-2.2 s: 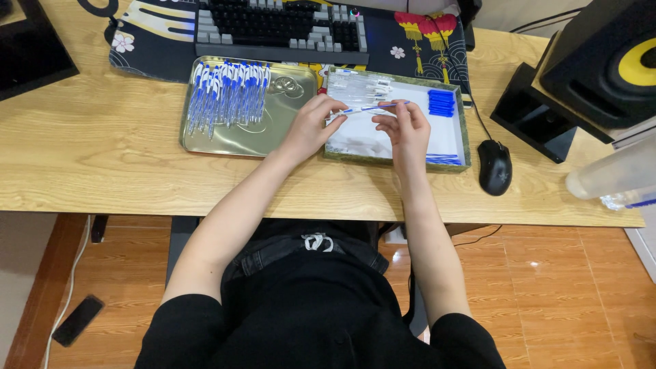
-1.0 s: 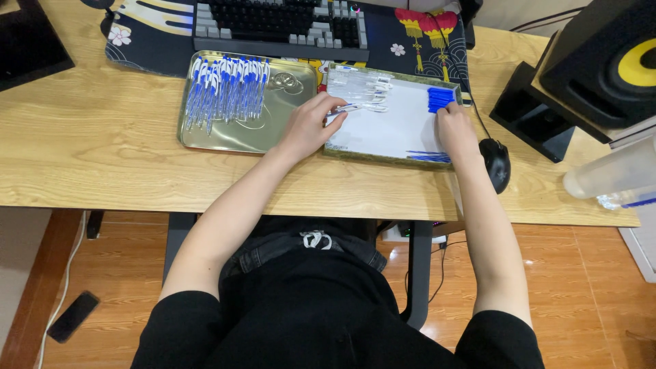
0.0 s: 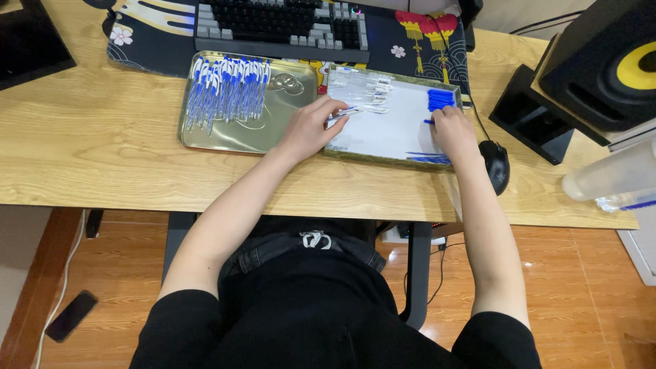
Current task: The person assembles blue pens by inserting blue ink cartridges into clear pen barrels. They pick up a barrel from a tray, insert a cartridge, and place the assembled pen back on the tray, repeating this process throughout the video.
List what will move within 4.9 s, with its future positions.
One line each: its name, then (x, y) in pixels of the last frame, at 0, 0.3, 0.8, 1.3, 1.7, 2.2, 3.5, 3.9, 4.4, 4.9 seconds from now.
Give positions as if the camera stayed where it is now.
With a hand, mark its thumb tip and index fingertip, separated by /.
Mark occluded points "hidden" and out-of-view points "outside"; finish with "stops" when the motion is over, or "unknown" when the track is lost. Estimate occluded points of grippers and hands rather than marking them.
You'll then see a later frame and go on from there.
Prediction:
blue pen plunger: (432, 122) (430, 120) (381, 153) (381, 153) (388, 155) (379, 132) (381, 88) (378, 96) (377, 97) (374, 101)
right hand: (436, 125)/(438, 122) (432, 128)/(434, 122) (398, 118)/(392, 113) (393, 155)/(393, 153) (395, 157)/(390, 154) (393, 141)/(390, 134) (375, 99)/(371, 95) (369, 101)/(367, 97) (367, 102)/(366, 98) (362, 105)/(362, 103)

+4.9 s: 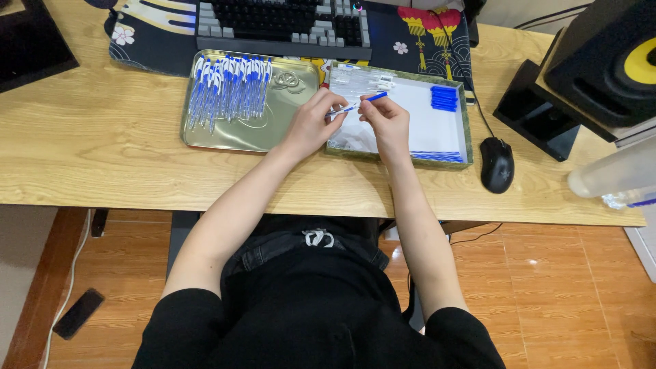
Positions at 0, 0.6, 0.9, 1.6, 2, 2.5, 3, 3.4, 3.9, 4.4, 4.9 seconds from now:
clear pen barrel with white clip: (338, 112) (339, 108) (340, 110) (341, 109) (347, 107) (347, 107) (349, 104) (349, 105) (349, 109) (350, 104) (331, 86)
blue pen plunger: (375, 97) (370, 98) (367, 103) (367, 106) (367, 108) (370, 106) (372, 105) (371, 107) (365, 97) (360, 87) (354, 76)
left hand: (343, 114)/(346, 106) (342, 112)/(345, 103) (344, 114)/(347, 105) (345, 111)/(349, 106) (347, 110)/(351, 101) (347, 110)/(349, 104) (345, 107)/(351, 102) (346, 110)/(351, 104) (347, 113)/(351, 107) (347, 108)/(352, 102) (332, 95)/(333, 86)
right hand: (363, 102)/(362, 100) (386, 93)/(379, 90) (375, 99)/(371, 98) (368, 103)/(361, 103) (375, 102)/(356, 102) (375, 106)/(361, 104) (384, 97)/(361, 97) (379, 101)/(358, 100) (372, 106)/(358, 106) (384, 95)/(357, 94) (387, 93)/(366, 89)

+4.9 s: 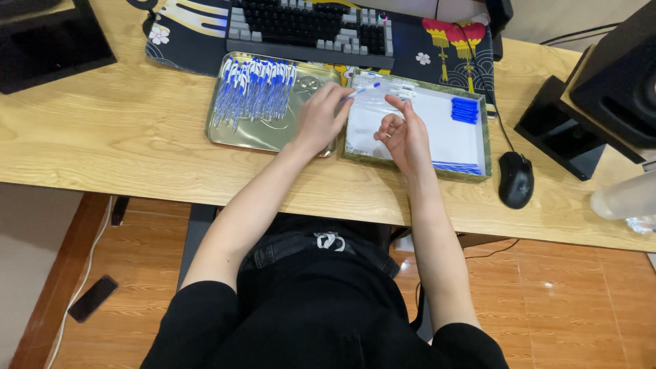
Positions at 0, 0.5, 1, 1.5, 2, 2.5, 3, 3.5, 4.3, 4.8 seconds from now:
clear pen barrel with white clip: hidden hidden hidden hidden hidden hidden hidden hidden (365, 109) (345, 105)
left hand: (353, 102)/(355, 93) (279, 84)/(277, 67) (280, 81)/(271, 73) (297, 96)/(288, 92) (294, 91)/(288, 90) (299, 93)/(295, 97) (339, 115)/(338, 114) (339, 122)/(341, 121) (359, 120)/(361, 113) (353, 110)/(358, 103)
right hand: (409, 103)/(387, 98) (395, 106)/(382, 104) (385, 113)/(374, 112) (385, 115)/(375, 112) (386, 113)/(375, 111) (387, 113)/(375, 111) (388, 108)/(383, 98) (377, 119)/(373, 105) (389, 97)/(389, 92) (393, 167)/(393, 164)

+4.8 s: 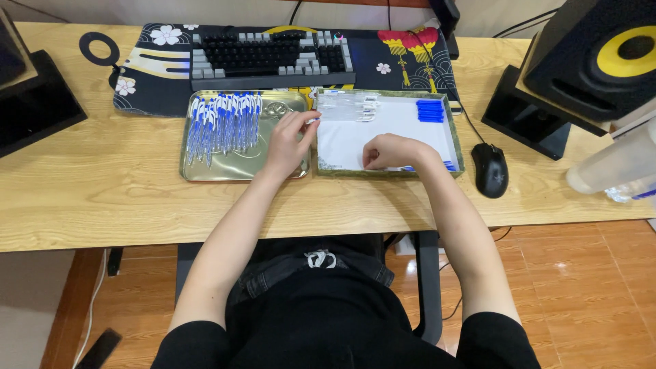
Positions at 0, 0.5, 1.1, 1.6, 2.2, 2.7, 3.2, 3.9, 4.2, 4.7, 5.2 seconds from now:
clear pen barrel with white clip: (310, 121) (304, 118) (321, 128) (317, 129) (314, 125) (316, 129) (320, 128) (319, 132) (323, 132) (327, 132) (321, 128)
left hand: (318, 124)/(321, 117) (301, 109)/(302, 108) (328, 131)/(327, 125) (324, 133)/(326, 130) (321, 128)/(321, 122) (321, 135)/(324, 127) (320, 134)/(325, 126) (323, 136)/(322, 129) (326, 136)/(325, 129) (322, 137)/(325, 132) (321, 136)/(321, 129)
right hand: (367, 171)/(367, 168) (393, 141)/(393, 146) (367, 152)/(367, 148) (323, 158)/(321, 152) (324, 157)/(330, 153) (330, 144)/(325, 135) (336, 130)/(332, 124) (335, 131)/(330, 126) (334, 129)/(329, 133) (344, 127)/(342, 132) (403, 163)/(411, 163)

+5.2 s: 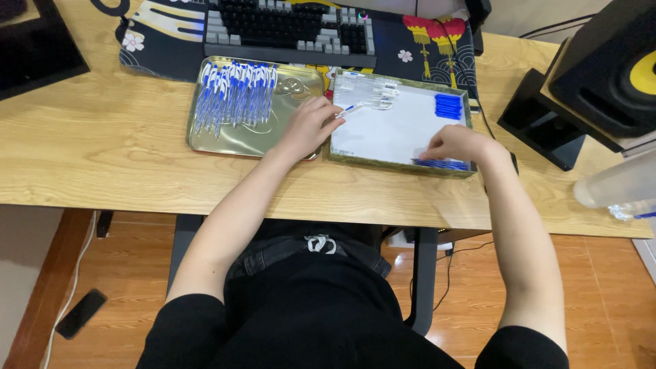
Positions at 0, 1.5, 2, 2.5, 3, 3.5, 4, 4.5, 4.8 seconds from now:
thin blue ink cartridge: (439, 162) (443, 91) (410, 97) (398, 99) (406, 98) (396, 105) (390, 105) (381, 108) (371, 110)
right hand: (421, 159)/(429, 161) (432, 92)/(430, 82) (404, 100)/(398, 94) (391, 101)/(384, 95) (401, 100)/(394, 94) (395, 101)/(377, 103) (403, 101)/(391, 105) (401, 103)/(394, 97) (384, 107)/(378, 106)

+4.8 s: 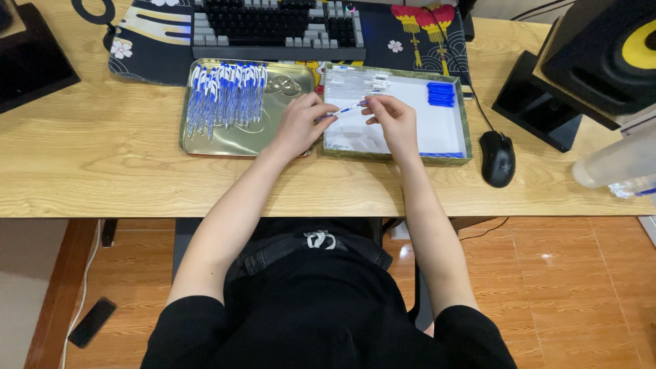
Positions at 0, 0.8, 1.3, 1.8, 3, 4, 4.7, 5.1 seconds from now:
blue pen plunger: hidden (437, 103) (432, 110) (398, 91) (371, 97) (366, 103) (359, 111) (357, 114)
right hand: (372, 100)/(367, 99) (444, 107)/(445, 105) (437, 115)/(439, 110) (398, 102)/(396, 89) (367, 100)/(366, 95) (377, 96)/(367, 101) (365, 106)/(360, 110) (362, 108)/(360, 112)

